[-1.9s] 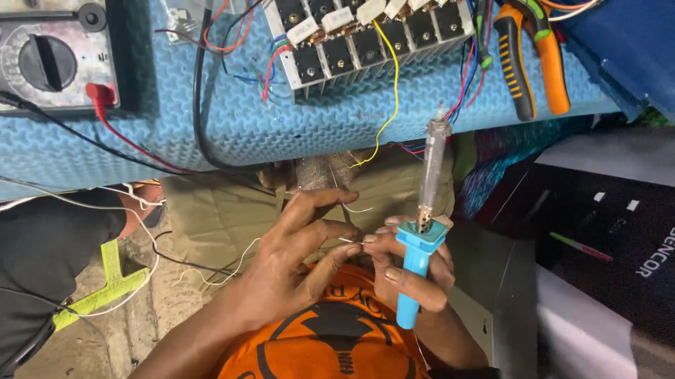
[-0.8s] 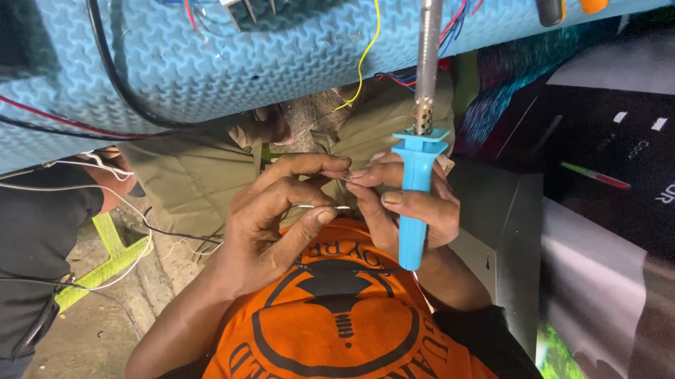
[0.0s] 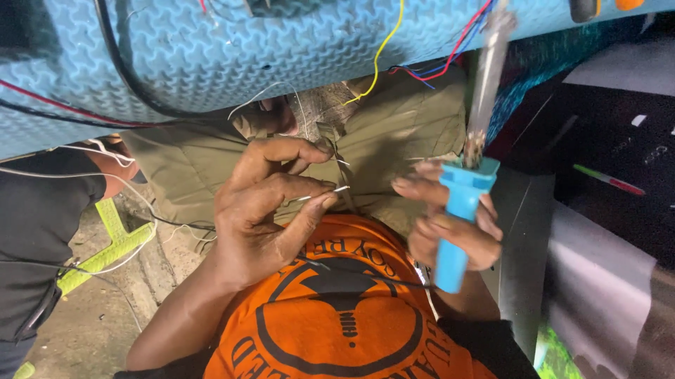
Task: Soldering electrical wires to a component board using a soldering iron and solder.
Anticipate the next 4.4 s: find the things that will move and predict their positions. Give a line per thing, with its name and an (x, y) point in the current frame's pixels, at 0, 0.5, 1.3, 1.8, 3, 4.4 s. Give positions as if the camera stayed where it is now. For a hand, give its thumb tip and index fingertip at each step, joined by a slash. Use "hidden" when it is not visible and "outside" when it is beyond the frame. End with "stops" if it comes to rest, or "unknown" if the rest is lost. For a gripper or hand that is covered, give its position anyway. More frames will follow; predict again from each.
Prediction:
blue soldering iron: (470, 172) (457, 240) (417, 244) (414, 246) stops
solder wire: (323, 194) (301, 180) (302, 183) (300, 184) stops
thin white wire: (299, 105) (276, 92) (274, 84) (275, 86) (280, 88) (285, 89)
left hand: (325, 197)/(331, 194) (309, 182)/(307, 177) (309, 184)/(304, 185) (307, 186)/(302, 187) (303, 191)/(301, 191) (304, 189)/(299, 192)
right hand: (429, 224)/(419, 211) (470, 262)/(467, 239) (442, 261)/(411, 226) (438, 260)/(404, 229) stops

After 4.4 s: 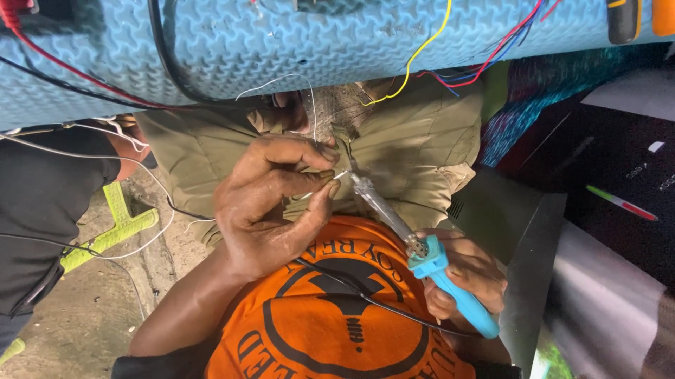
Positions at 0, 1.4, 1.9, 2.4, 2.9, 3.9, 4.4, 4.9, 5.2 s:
blue soldering iron: (426, 256) (643, 178) outside outside outside outside outside outside outside
solder wire: (324, 184) outside outside outside hidden hidden hidden hidden hidden
thin white wire: (309, 86) (246, 124) (246, 124) hidden hidden hidden hidden hidden hidden
left hand: (331, 186)/(326, 189) outside outside outside outside outside outside outside outside
right hand: (448, 271)/(413, 238) (589, 231)/(642, 209) (615, 82)/outside outside outside outside (350, 79)/outside (338, 62)/outside (372, 52)/outside

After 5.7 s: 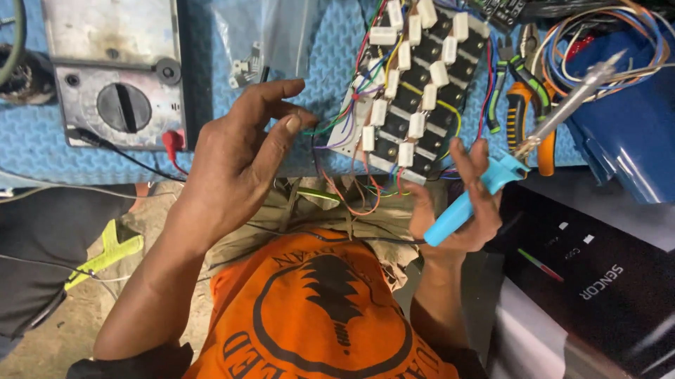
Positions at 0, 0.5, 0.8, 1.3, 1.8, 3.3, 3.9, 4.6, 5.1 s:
blue soldering iron: (507, 164) (495, 164) (495, 164) (490, 166) (485, 164) (477, 167) (476, 168) (511, 135) (490, 126)
solder wire: hidden (288, 150) (270, 154) (265, 149) (261, 149) (340, 82) (343, 85) (274, 103) (283, 107)
left hand: (293, 124)/(300, 88) (319, 153)/(320, 119) (312, 142)/(314, 144) (308, 135)/(309, 140) (308, 133)/(305, 120) (389, 90)/(376, 65) (388, 88)/(376, 61) (281, 120)/(265, 62) (276, 119)/(274, 109)
right hand: (408, 183)/(474, 186) (410, 182)/(466, 183) (410, 180)/(458, 181) (414, 180)/(456, 185) (414, 180)/(454, 184) (417, 181)/(449, 186) (419, 180)/(452, 187) (456, 165)/(482, 156) (445, 154)/(459, 151)

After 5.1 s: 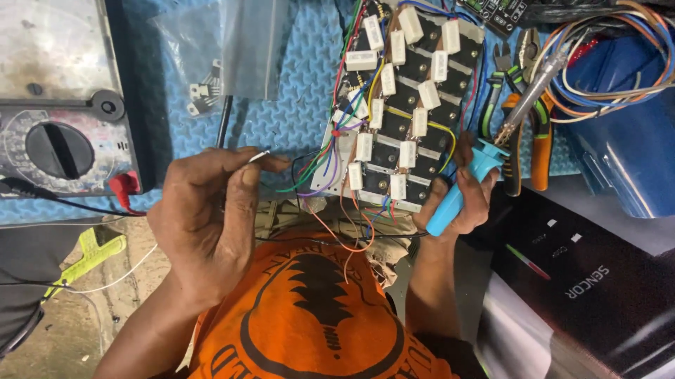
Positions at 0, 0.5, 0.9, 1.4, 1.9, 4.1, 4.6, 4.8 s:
blue soldering iron: (489, 153) (483, 155) (482, 157) (482, 157) (483, 161) (623, 362) (572, 326) (519, 322)
solder wire: (256, 157) (268, 186) (272, 213) (275, 227) (283, 211) (308, 142) (318, 141) (308, 127)
component board with white resistors and colored wires: (406, 107) (405, 113) (403, 114) (404, 119) (406, 124) (401, 128) stops
left hand: (248, 172)/(246, 161) (263, 193)/(257, 187) (268, 220)/(260, 215) (274, 235)/(271, 232) (281, 224)/(286, 212) (341, 147)/(326, 149) (349, 137)/(320, 150) (344, 128)/(316, 150)
right hand: (440, 180)/(455, 178) (443, 187)/(451, 177) (442, 187)/(451, 177) (441, 190)/(452, 175) (445, 187)/(454, 180) outside (555, 358)/(575, 343) (537, 367)/(540, 338)

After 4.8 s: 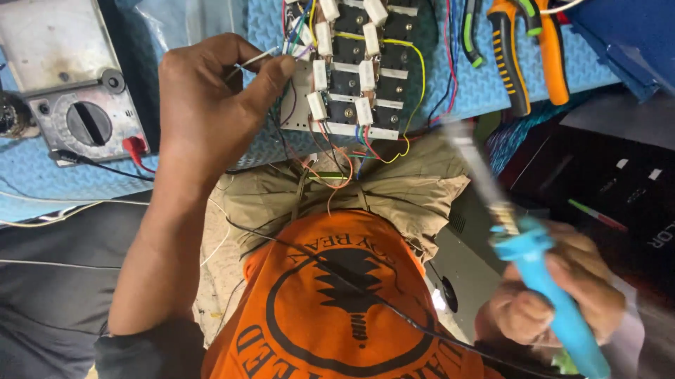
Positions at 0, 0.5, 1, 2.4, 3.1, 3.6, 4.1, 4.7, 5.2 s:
blue soldering iron: (521, 240) (427, 144) (385, 119) (376, 113) (375, 114) (374, 113) (458, 141) (518, 174) (522, 153)
solder wire: (253, 60) (246, 54) (245, 57) (244, 55) (244, 54) (243, 52) (206, 70) (232, 121) (254, 165)
left hand: (288, 56)/(268, 83) (282, 58)/(278, 78) (279, 60)/(271, 83) (276, 61)/(267, 89) (278, 59)/(269, 88) (274, 60)/(267, 87) (240, 72)/(242, 94) (307, 138)/(276, 120) (285, 144)/(281, 139)
right hand: (545, 285)/(549, 255) (478, 185)/(477, 145) (426, 138)/(426, 116) (418, 127)/(419, 111) (416, 128)/(420, 106) (411, 129)/(417, 107) (510, 186)/(514, 149) (562, 225)/(563, 189) (528, 220)/(558, 186)

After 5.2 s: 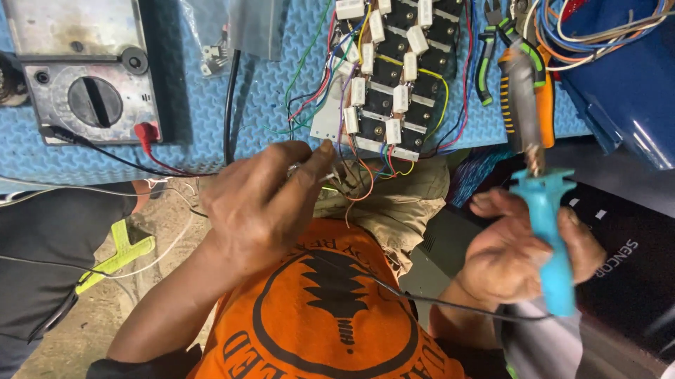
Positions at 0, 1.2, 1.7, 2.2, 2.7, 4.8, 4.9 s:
blue soldering iron: (542, 186) (531, 184) (485, 152) (465, 139) (460, 137) (531, 191) (564, 205)
solder wire: (295, 168) (280, 125) (333, 93) (333, 79) (330, 89) (302, 113) (279, 172)
left hand: (328, 152)/(327, 146) (313, 111)/(305, 104) (344, 86)/(314, 106) (334, 81)/(312, 100) (334, 84)/(316, 100) (318, 111)/(307, 112) (299, 171)/(287, 173)
right hand: (545, 246)/(570, 218) (556, 201)/(564, 243) (510, 192)/(521, 157) (483, 183)/(501, 147) (483, 181)/(496, 142) (564, 208)/(572, 256) (601, 228)/(581, 264)

